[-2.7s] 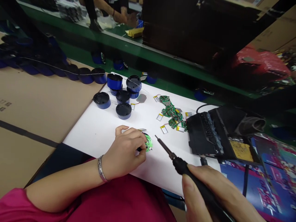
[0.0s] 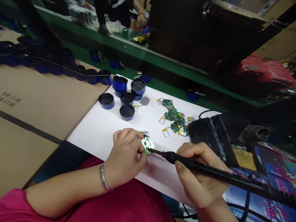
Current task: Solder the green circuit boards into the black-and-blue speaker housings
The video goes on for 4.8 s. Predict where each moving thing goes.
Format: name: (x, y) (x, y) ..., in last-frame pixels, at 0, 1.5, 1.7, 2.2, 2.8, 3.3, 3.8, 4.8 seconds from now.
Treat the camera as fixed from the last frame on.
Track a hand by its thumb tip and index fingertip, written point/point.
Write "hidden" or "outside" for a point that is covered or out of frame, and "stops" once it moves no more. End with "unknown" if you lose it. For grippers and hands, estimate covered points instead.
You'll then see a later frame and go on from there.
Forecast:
black soldering iron: (206, 170) (212, 176) (200, 169) (170, 170) (187, 165) (189, 164) (193, 162) (184, 123)
green circuit board with battery: (148, 145) (148, 145) (148, 146) (149, 145) (179, 87) (172, 80) (165, 71) (165, 71)
black-and-blue speaker housing: (144, 142) (144, 143) (144, 144) (145, 145) (161, 104) (170, 81) (159, 72) (159, 72)
black-and-blue speaker housing: (127, 112) (127, 112) (127, 112) (127, 112) (127, 112) (127, 112) (128, 111) (148, 139)
left hand: (141, 150)/(142, 155) (141, 150)/(142, 154) (141, 150)/(143, 154) (146, 152)/(143, 153) (171, 93)/(168, 90) (173, 76)/(168, 73) (132, 117)/(124, 106) (138, 141)/(136, 125)
right hand: (178, 159)/(185, 161) (186, 161)/(191, 161) (177, 154)/(180, 145) (158, 152)/(156, 147) (177, 153)/(183, 148) (178, 151)/(185, 147) (182, 152)/(191, 143) (177, 109)/(171, 111)

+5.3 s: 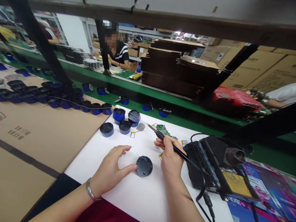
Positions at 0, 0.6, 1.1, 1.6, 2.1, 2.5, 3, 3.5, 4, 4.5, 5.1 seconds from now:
black soldering iron: (175, 148) (177, 147) (186, 163) (171, 183) (191, 197) (206, 192) (177, 176) (167, 197) (164, 200) (164, 204) (173, 201)
black-and-blue speaker housing: (144, 166) (145, 170) (145, 170) (145, 170) (145, 170) (144, 167) (145, 175) (144, 174) (144, 177) (145, 176) (147, 176)
green circuit board with battery: (141, 127) (141, 127) (131, 141) (141, 161) (157, 165) (179, 172) (160, 153) (150, 172) (147, 173) stops
left hand: (134, 164)/(131, 149) (134, 143)/(138, 133) (125, 147)/(125, 151) (136, 163)/(127, 168) (153, 163)/(144, 167) (142, 176)/(152, 159) (146, 189)/(143, 160) (145, 181)/(146, 167) (139, 176)/(145, 178) (144, 174)/(147, 177) (147, 175)/(150, 180)
right hand: (166, 136)/(163, 137) (169, 136)/(166, 132) (174, 152)/(175, 145) (154, 168)/(156, 159) (168, 170)/(171, 161) (187, 165)/(192, 157) (165, 153)/(167, 145) (157, 173)/(156, 166) (155, 182)/(154, 172) (152, 185)/(153, 177) (157, 180)/(157, 171)

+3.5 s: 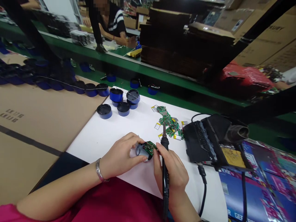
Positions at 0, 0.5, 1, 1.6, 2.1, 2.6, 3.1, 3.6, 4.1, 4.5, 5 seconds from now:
black soldering iron: (165, 170) (162, 172) (162, 175) (171, 173) (171, 173) (172, 170) (172, 169) (171, 171) (164, 178) (194, 181) (183, 204)
left hand: (145, 157)/(146, 145) (139, 153)/(144, 155) (144, 151)/(147, 154) (147, 152)/(149, 156) (147, 152)/(150, 155) (147, 149)/(149, 152) (147, 149)/(150, 152) (148, 150)/(149, 154) (145, 156)/(146, 160) (144, 156)/(144, 161) (144, 155)/(143, 161)
right hand: (156, 150)/(156, 144) (154, 157)/(153, 149) (151, 160)/(152, 153) (156, 155)/(156, 148) (156, 153)/(157, 146) (157, 154)/(158, 145) (155, 152)/(158, 144) (156, 154)/(156, 147) (153, 162)/(153, 154) (172, 162)/(179, 152) (171, 195)/(176, 194)

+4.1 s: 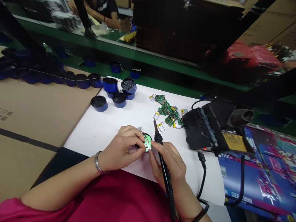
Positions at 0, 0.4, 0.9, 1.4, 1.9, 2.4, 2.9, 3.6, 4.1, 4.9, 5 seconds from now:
black soldering iron: (164, 166) (195, 168) (183, 191) (179, 187) (178, 186) (169, 188) (193, 183) (164, 169) (163, 168) (207, 150) (209, 148)
left hand: (144, 147)/(145, 151) (143, 147)/(143, 152) stops
right hand: (153, 152)/(151, 144) (172, 151)/(179, 140) (171, 183)/(176, 182) (169, 177)/(173, 179) (166, 177)/(172, 180) (159, 174)/(161, 179) (183, 174)/(183, 177) (154, 154)/(150, 146) (154, 154)/(150, 147) (186, 139)/(184, 131) (188, 138)/(188, 139)

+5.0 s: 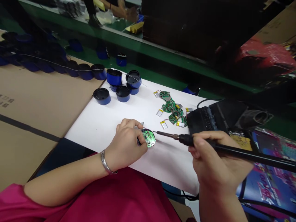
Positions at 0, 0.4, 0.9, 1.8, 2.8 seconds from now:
black soldering iron: (217, 148) (211, 154) (208, 154) (214, 152) (173, 156)
right hand: (195, 136)/(195, 138) (179, 145)/(185, 147) (178, 146)/(183, 147) (191, 143)/(193, 142) (156, 139)/(156, 133)

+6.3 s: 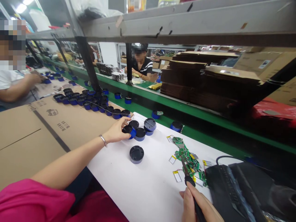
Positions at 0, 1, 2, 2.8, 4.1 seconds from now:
black soldering iron: hidden (194, 202) (198, 209) (200, 214) outside
black-and-blue speaker housing: (136, 154) (136, 154) (136, 154) (136, 154) (146, 170)
black-and-blue speaker housing: (129, 131) (121, 148) stops
black-and-blue speaker housing: (134, 125) (130, 135) (130, 139) stops
left hand: (131, 134)/(131, 120) (136, 140)/(135, 133) (152, 130)/(153, 117) (152, 117)/(151, 118) (142, 175)/(150, 167)

